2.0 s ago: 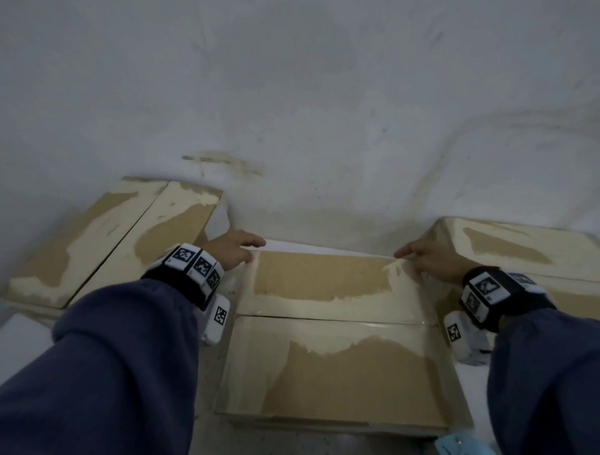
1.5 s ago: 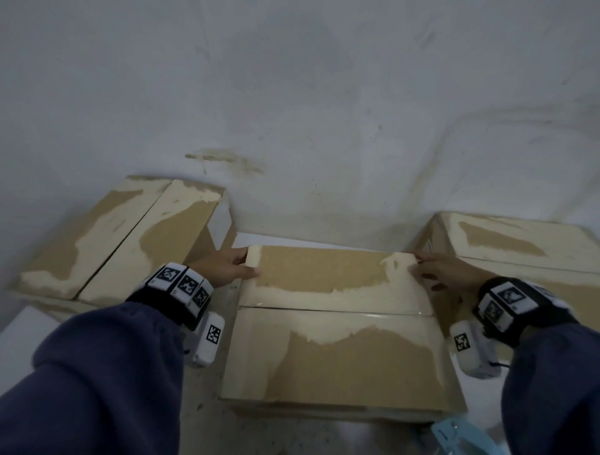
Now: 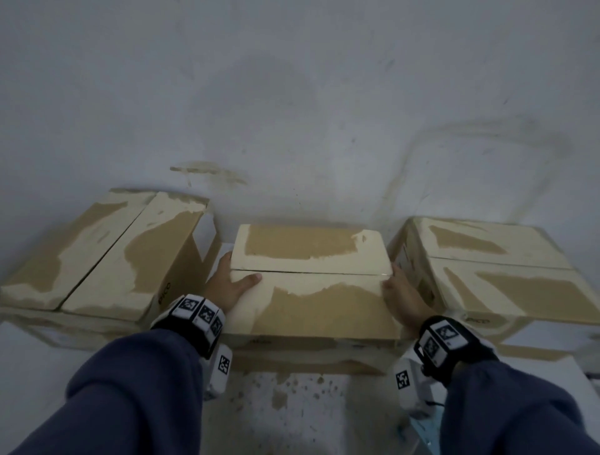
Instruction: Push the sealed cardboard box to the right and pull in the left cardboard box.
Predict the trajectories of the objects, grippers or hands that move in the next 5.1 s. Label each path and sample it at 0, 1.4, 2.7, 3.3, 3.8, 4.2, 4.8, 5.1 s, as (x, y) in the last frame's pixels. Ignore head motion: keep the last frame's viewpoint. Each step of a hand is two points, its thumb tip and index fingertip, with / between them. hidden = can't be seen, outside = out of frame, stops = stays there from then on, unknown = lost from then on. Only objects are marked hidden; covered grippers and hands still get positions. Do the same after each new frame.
left hand: (264, 270)/(241, 252) (228, 334)/(223, 321) (229, 325)/(230, 324) (224, 341)/(219, 325) (238, 318)/(226, 309) (243, 317)/(240, 317) (272, 312)/(249, 281) (273, 307)/(253, 279)
right hand: (383, 282)/(373, 267) (409, 347)/(415, 333) (416, 361)/(413, 344) (412, 360)/(412, 347) (421, 353)/(414, 331) (419, 333)/(411, 357) (393, 315)/(402, 300) (387, 311)/(394, 296)

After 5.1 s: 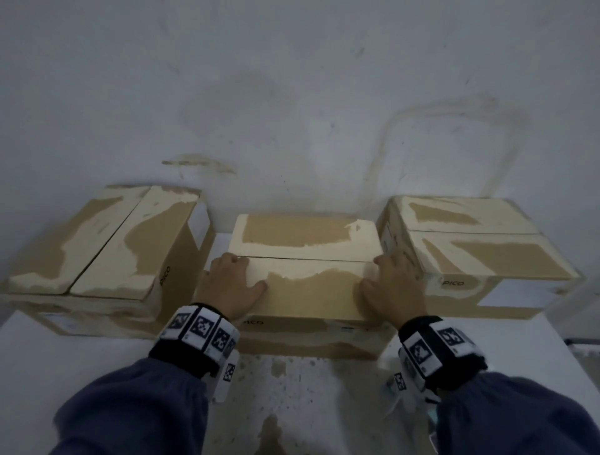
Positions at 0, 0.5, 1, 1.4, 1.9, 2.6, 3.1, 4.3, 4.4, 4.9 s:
cardboard box with torn patches: (305, 283) (305, 283) (305, 283) (305, 283) (309, 276) (330, 246) (334, 250) stops
cardboard box with torn patches and white labels: (114, 261) (114, 261) (114, 261) (114, 261) (114, 261) (114, 261) (114, 261) (142, 295) (145, 302) (150, 328)
left hand: (266, 279)/(246, 258) (300, 278)/(284, 246) (263, 270)/(241, 241) (261, 272)/(233, 242) (297, 327)/(288, 256) (317, 284)/(309, 231) (246, 284)/(239, 240) (192, 341)/(193, 293) (198, 346)/(199, 298) (256, 361)/(230, 312)
right hand: (369, 277)/(376, 265) (292, 281)/(301, 250) (345, 275)/(358, 247) (348, 274)/(363, 249) (325, 325)/(326, 268) (346, 282)/(345, 236) (269, 288)/(263, 255) (220, 325)/(205, 311) (225, 330)/(211, 316) (401, 353)/(399, 347)

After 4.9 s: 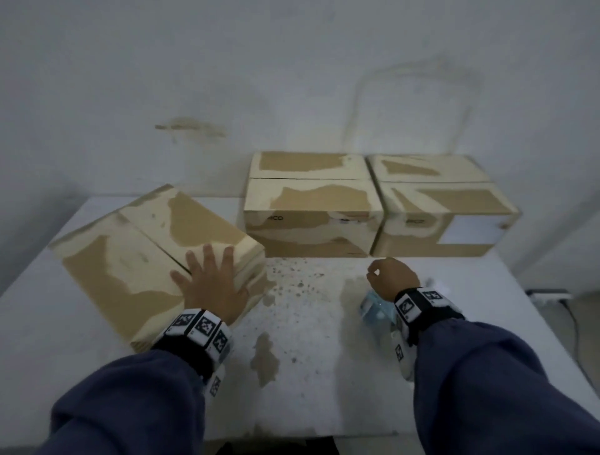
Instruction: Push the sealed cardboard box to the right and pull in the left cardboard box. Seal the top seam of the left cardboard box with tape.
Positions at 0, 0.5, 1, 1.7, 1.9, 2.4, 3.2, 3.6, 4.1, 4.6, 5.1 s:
cardboard box with torn patches and white labels: (157, 265) (161, 263) (162, 266) (164, 262) (163, 259) (171, 269) (171, 269) (171, 269) (171, 269) (171, 269) (162, 274)
blue tape dispenser with tape roll: (380, 311) (372, 313) (318, 326) (297, 283) (300, 246) (164, 146) (77, 155) (75, 168) (81, 175) (84, 179) (78, 183)
left hand: (250, 282)/(227, 245) (253, 281)/(227, 243) (247, 285)/(227, 243) (230, 257)/(219, 242) (220, 231)/(216, 235) (167, 179)/(196, 205) (87, 193)/(80, 181) (109, 200)/(99, 190) unknown
right hand: (371, 275)/(371, 274) (367, 291)/(375, 293) (321, 310)/(318, 285) (325, 291)/(329, 291) (334, 252)/(336, 267) (245, 177)/(229, 204) (141, 219)/(148, 216) (135, 224)/(141, 213) (137, 230)/(139, 225) (143, 232)/(143, 233) (133, 228)/(139, 234)

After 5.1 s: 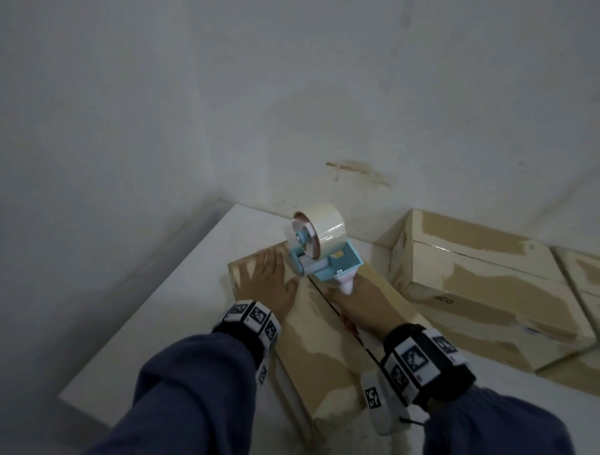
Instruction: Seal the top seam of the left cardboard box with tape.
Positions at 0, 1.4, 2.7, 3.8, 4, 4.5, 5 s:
cardboard box with torn patches and white labels: (321, 328) (301, 279) (299, 263) (306, 259) (308, 259) (299, 259) (275, 262)
blue tape dispenser with tape roll: (323, 246) (321, 242) (385, 302) (387, 328) (386, 329) (419, 296) (354, 243)
left hand: (294, 277)/(278, 249) (337, 329)/(290, 273) (332, 320)/(338, 271) (345, 301)/(340, 265) (341, 299)/(340, 264) (349, 305)/(342, 265) (280, 286)/(292, 258)
right hand: (326, 284)/(329, 292) (323, 287)/(329, 290) (385, 361)/(390, 346) (391, 383)/(394, 373) (387, 383)/(392, 374) (414, 348)/(425, 344) (355, 299)/(364, 297)

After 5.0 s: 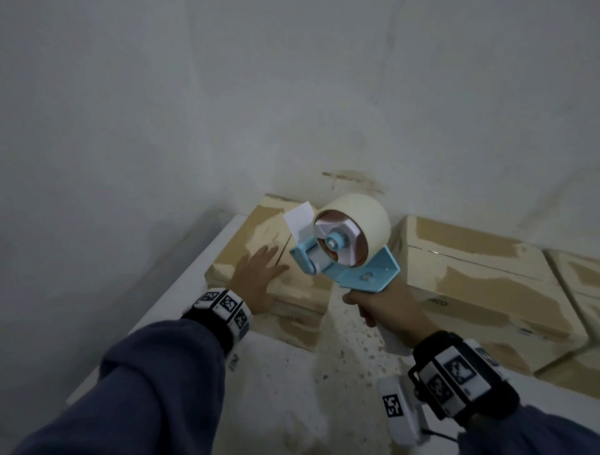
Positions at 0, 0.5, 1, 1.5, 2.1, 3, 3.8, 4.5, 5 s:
blue tape dispenser with tape roll: (347, 246) (309, 233) (298, 254) (289, 278) (289, 281) (284, 275) (371, 300) (392, 310) (379, 314)
left hand: (279, 290)/(290, 263) (270, 246)/(278, 249) (222, 246)/(217, 238) (196, 263)/(180, 260) (186, 265)/(204, 274) (245, 289)/(229, 256) (301, 294)/(275, 250) (330, 309)/(292, 263) (331, 318)/(306, 299)
right hand: (349, 299)/(357, 296) (309, 283)/(313, 275) (299, 303)/(304, 298) (297, 313)/(297, 301) (295, 317)/(296, 304) (303, 315)/(302, 308) (390, 346)/(392, 336) (412, 351)/(414, 338) (396, 358)/(397, 343)

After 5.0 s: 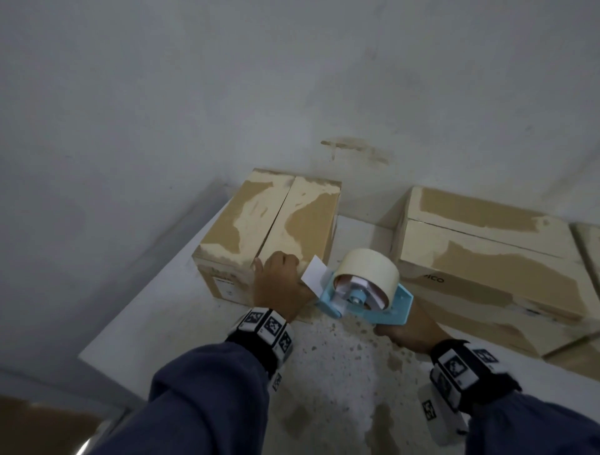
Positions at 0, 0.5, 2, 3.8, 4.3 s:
cardboard box with torn patches and white labels: (270, 236) (272, 239) (281, 264) (305, 280) (305, 280)
blue tape dispenser with tape roll: (363, 289) (385, 288) (356, 192) hidden hidden
left hand: (314, 291)/(291, 272) (318, 287)/(296, 274) (256, 283)/(267, 278) unknown
right hand: (378, 334)/(378, 318) (391, 340)/(395, 329) (346, 245)/(351, 242) unknown

